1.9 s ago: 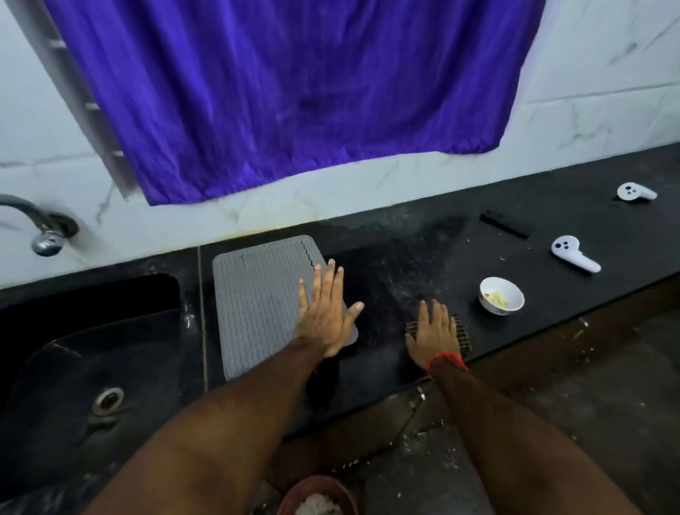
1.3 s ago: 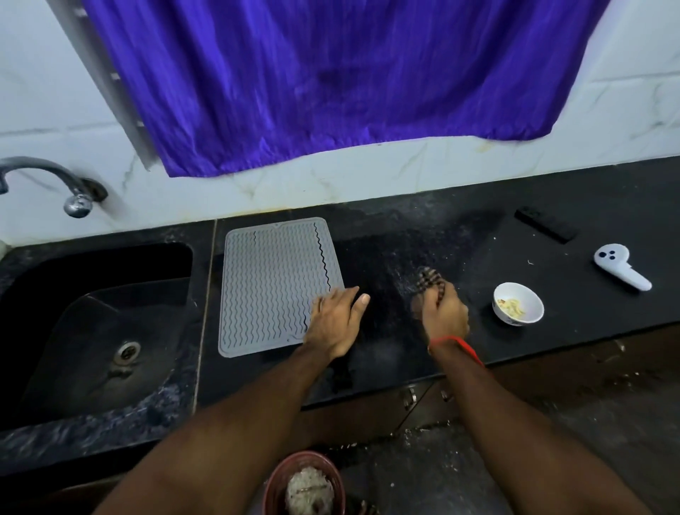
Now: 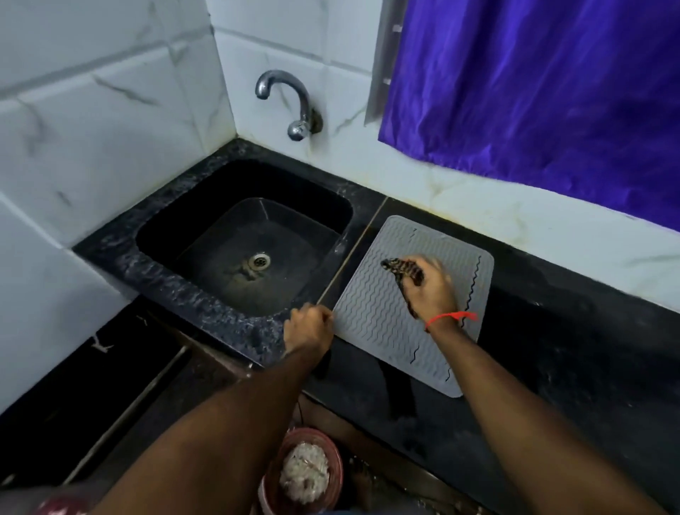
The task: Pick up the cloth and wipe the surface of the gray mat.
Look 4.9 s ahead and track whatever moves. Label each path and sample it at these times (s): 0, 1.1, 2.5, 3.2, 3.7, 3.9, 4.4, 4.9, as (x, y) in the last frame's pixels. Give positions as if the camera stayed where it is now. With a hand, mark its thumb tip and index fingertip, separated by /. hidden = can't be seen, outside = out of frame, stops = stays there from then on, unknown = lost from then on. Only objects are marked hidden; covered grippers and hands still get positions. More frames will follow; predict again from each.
dark checkered cloth: (404, 273) (381, 243) (352, 290) (408, 229) (342, 325) (357, 332) (424, 229) (351, 322)
left hand: (330, 316)/(332, 315) (332, 315)/(322, 307) (331, 316)/(317, 300) (332, 315)/(318, 305) stops
right hand: (407, 279)/(402, 263) (389, 250)/(381, 241) (362, 298)/(355, 292) (419, 237)/(412, 226) (359, 342)/(345, 334) (372, 336)/(355, 333) (438, 236)/(424, 226) (361, 344)/(352, 346)

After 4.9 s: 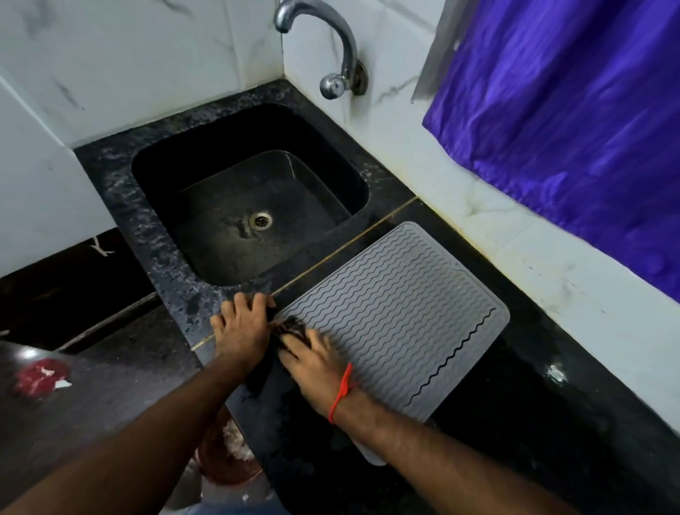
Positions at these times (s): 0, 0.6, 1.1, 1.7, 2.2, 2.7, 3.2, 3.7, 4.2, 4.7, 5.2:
dark checkered cloth: (291, 331) (433, 246) (434, 242) (346, 303) (329, 308) (302, 322) (281, 329) (298, 322) (410, 239) (315, 358) (428, 271)
left hand: (274, 314)/(269, 302) (280, 317)/(269, 303) (282, 316)/(272, 303) (283, 322)/(277, 306) (280, 320)/(279, 310) (276, 321)/(273, 311) (238, 310)/(249, 297) (279, 318)/(273, 312) (286, 324)/(272, 308) (297, 348)/(292, 318) (307, 356)/(293, 322)
right hand: (291, 360)/(285, 357) (443, 263)/(426, 243) (444, 251)/(436, 245) (371, 324)/(351, 307) (326, 345)/(315, 319) (318, 339)/(309, 303) (295, 345)/(273, 328) (319, 348)/(293, 329) (426, 251)/(411, 234) (336, 376)/(311, 360) (451, 292)/(432, 275)

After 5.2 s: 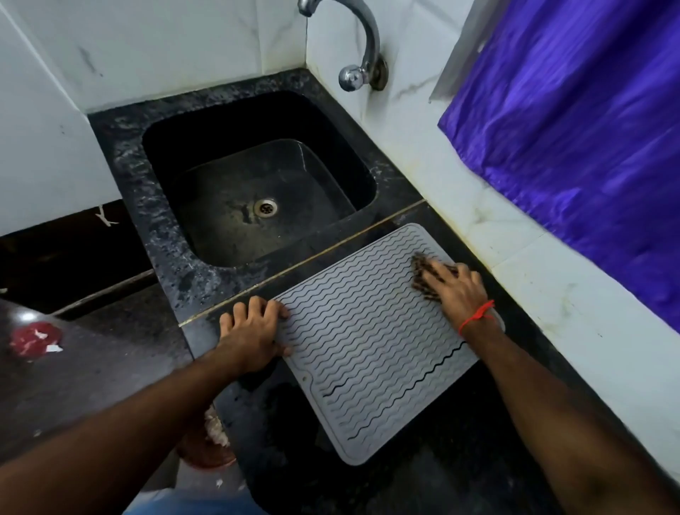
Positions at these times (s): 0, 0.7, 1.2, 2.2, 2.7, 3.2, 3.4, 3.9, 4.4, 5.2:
dark checkered cloth: (427, 275) (360, 298) (370, 315) (396, 299) (358, 319) (380, 318) (306, 355) (290, 371) (309, 384) (326, 364)
left hand: (295, 345)/(285, 310) (297, 344)/(286, 307) (298, 345)/(287, 306) (297, 354)/(288, 308) (298, 353)/(287, 310) (293, 352)/(285, 314) (285, 333)/(285, 312) (279, 334)/(283, 313) (299, 345)/(284, 315) (309, 378)/(284, 314)
right hand: (449, 298)/(431, 279) (374, 315)/(354, 294) (394, 334)/(362, 305) (419, 318)/(395, 289) (382, 339)/(356, 309) (400, 339)/(378, 315) (332, 378)/(309, 354) (319, 393)/(294, 368) (333, 409)/(311, 381) (349, 385)/(320, 355)

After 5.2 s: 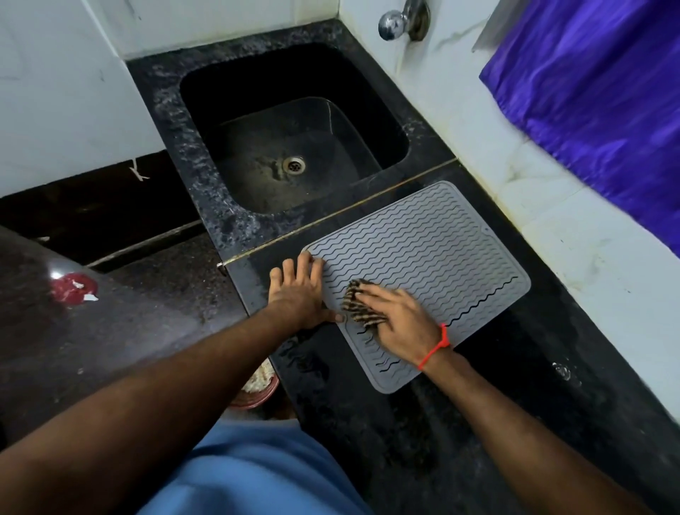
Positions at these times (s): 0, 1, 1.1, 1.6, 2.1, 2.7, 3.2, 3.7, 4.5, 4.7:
dark checkered cloth: (362, 303) (407, 283) (443, 263) (409, 272) (497, 230) (353, 340) (351, 337) (407, 286) (446, 271) (485, 244)
left hand: (344, 316)/(320, 258) (343, 313)/(334, 254) (342, 312)/(335, 255) (343, 310)/(338, 254) (349, 305)/(343, 249) (345, 312)/(336, 255) (335, 305)/(334, 257) (346, 313)/(336, 255) (352, 316)/(339, 253) (353, 319)/(340, 253)
right hand: (384, 321)/(356, 294) (429, 297)/(405, 282) (464, 280)/(443, 263) (430, 283)/(407, 268) (510, 255)/(496, 228) (368, 355)/(354, 336) (361, 356)/(348, 338) (396, 310)/(400, 294) (460, 288)/(446, 270) (503, 272)/(487, 248)

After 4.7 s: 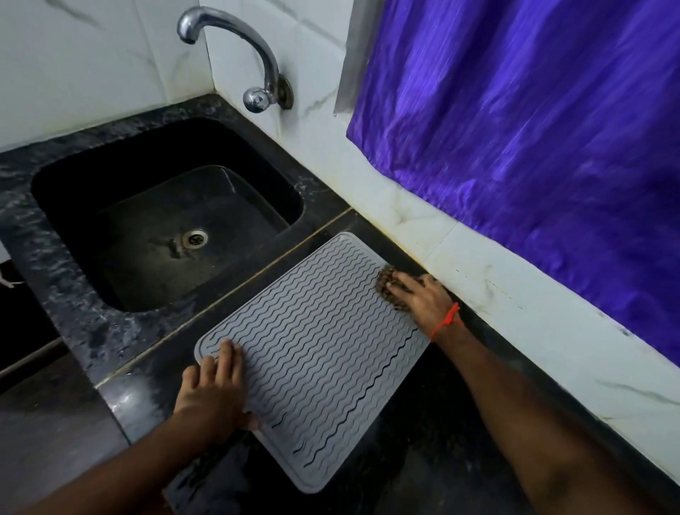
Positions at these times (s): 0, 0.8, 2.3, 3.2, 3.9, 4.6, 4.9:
dark checkered cloth: (392, 287) (394, 266) (321, 381) (315, 439) (355, 448) (315, 474) (369, 401)
left hand: (264, 412)/(237, 338) (261, 414)/(237, 338) (256, 428)/(233, 345) (260, 429)/(234, 347) (263, 429)/(237, 348) (305, 477)/(283, 388) (319, 474)/(313, 386)
right hand: (415, 311)/(395, 291) (407, 274)/(388, 262) (337, 405)/(322, 380) (342, 458)/(320, 433) (378, 469)/(357, 443) (328, 508)/(305, 486) (389, 419)/(361, 385)

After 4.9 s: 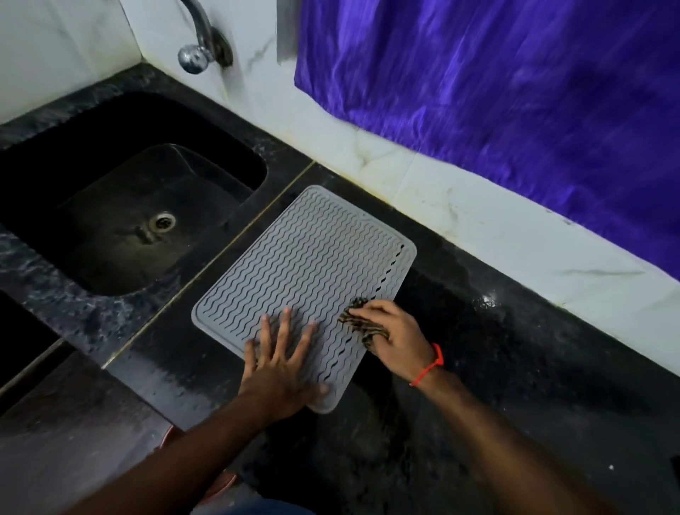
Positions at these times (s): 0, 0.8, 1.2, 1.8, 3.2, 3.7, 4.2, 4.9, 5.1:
dark checkered cloth: (362, 321) (389, 251) (381, 259) (380, 264) (273, 296) (349, 217) (252, 377) (288, 279) (282, 271)
left hand: (331, 389)/(310, 321) (331, 394)/(325, 327) (331, 397)/(326, 328) (330, 394)/(321, 327) (306, 367)/(237, 312) (302, 373)/(245, 308) (232, 352)/(244, 310) (200, 332)/(213, 297) (200, 331)/(211, 290)
right hand: (382, 331)/(353, 309) (407, 262)/(385, 235) (403, 270)/(380, 255) (407, 280)/(382, 262) (296, 308)/(267, 288) (362, 233)/(351, 210) (279, 384)/(249, 361) (302, 280)/(290, 257) (285, 285)/(281, 269)

